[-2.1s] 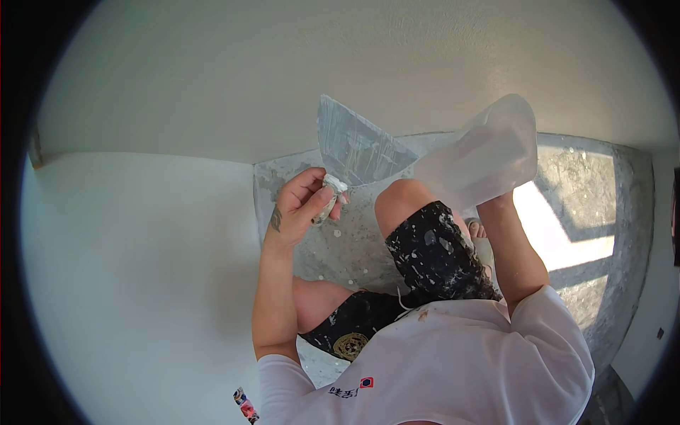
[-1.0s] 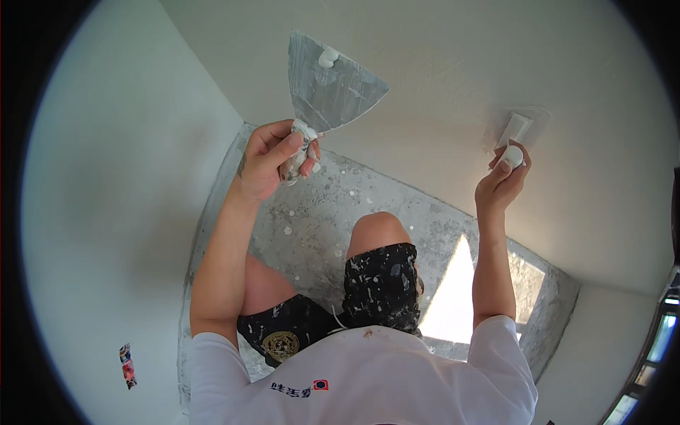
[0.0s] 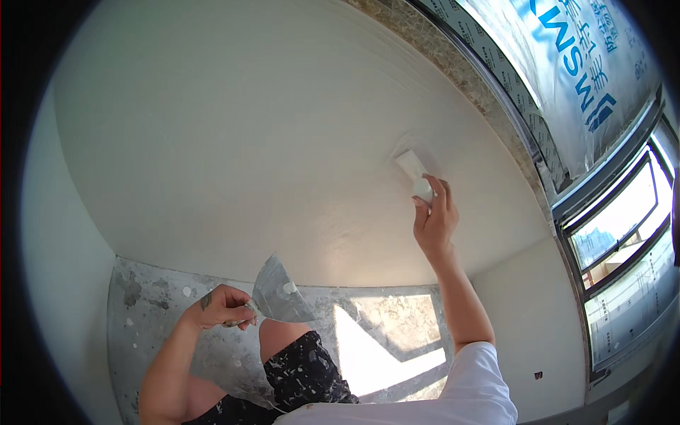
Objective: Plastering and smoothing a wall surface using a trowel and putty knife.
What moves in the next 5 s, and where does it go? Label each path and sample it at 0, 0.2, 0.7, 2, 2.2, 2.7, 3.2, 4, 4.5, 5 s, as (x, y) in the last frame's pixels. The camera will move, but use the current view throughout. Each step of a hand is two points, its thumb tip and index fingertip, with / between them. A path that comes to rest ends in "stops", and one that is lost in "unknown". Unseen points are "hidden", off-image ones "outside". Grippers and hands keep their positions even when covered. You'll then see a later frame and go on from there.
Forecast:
metal putty knife: (276, 296) (276, 296) (291, 299) (277, 334) (268, 345) (215, 376) (188, 364) (144, 332) (138, 333) (121, 321)
clear plastic trowel with white handle: (414, 170) (402, 118) (359, 67) (180, 112) (243, 114) (166, 119) (94, 53) hidden (93, 94) (101, 151)
left hand: (251, 313)/(252, 319) (252, 313)/(254, 317) (264, 316)/(264, 321) (250, 352)/(256, 359) (239, 363)/(247, 370) (195, 395)/(223, 400) (174, 382)/(187, 389) (146, 368)/(157, 372) (140, 370)/(149, 371) (125, 362)/(137, 360)
right hand: (406, 191)/(421, 171) (415, 156)/(429, 138) (362, 112)/(386, 87) (198, 138)/(202, 109) (247, 139)/(252, 105) (177, 139)/(182, 109) (97, 76)/(114, 53) unknown

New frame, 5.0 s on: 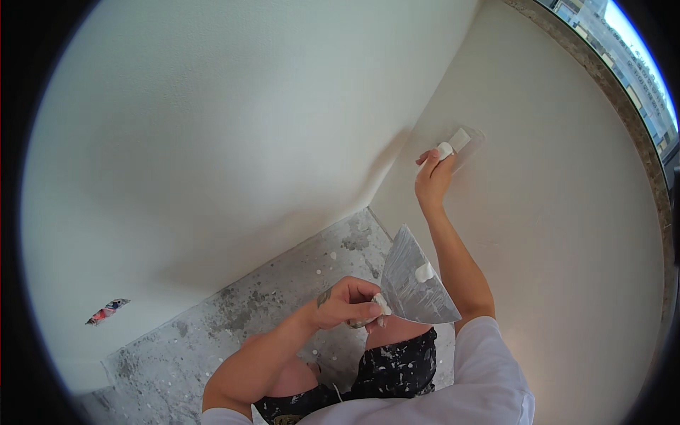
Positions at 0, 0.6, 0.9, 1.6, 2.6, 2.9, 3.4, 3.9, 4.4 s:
metal putty knife: (410, 286) (359, 239) (358, 239) (357, 246) (338, 237) (351, 238) (362, 234) (363, 210) (365, 203)
clear plastic trowel with white handle: (453, 146) (428, 168) (425, 186) (412, 206) (443, 268) (432, 282) (444, 299) (496, 288) (447, 261)
left hand: (379, 312)/(384, 316) (346, 267)/(358, 271) (344, 265)/(355, 268) (350, 271)/(359, 276) (330, 267)/(343, 270) (336, 261)/(345, 267) (344, 256)/(353, 263) (345, 233)/(359, 242) (346, 228)/(359, 235)
right hand: (433, 145)/(438, 144) (410, 172)/(420, 167) (407, 187)/(419, 180) (394, 210)/(401, 204) (425, 276)/(434, 268) (420, 290)/(428, 283) (434, 310)/(441, 303) (480, 301)/(486, 292) (428, 268)/(438, 260)

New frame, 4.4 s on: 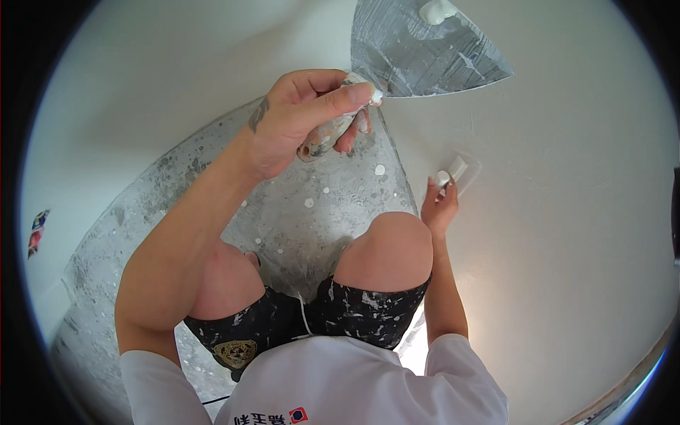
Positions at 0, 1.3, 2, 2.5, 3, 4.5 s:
metal putty knife: (409, 55) (391, 49) (491, 134) (556, 375) (482, 301) (466, 295)
clear plastic trowel with white handle: (453, 174) (471, 39) (499, 77) (521, 77) (555, 106) (645, 259)
left hand: (359, 86)/(375, 105) (346, 98)/(359, 113) (408, 332)/(426, 302) outside/(489, 410) (430, 349)/(430, 331) (426, 325)/(418, 320)
right hand: (428, 174)/(441, 167) (439, 43)/(455, 41) (466, 89)/(480, 85) (496, 87)/(505, 85) (534, 122)/(544, 119) (639, 269)/(636, 252)

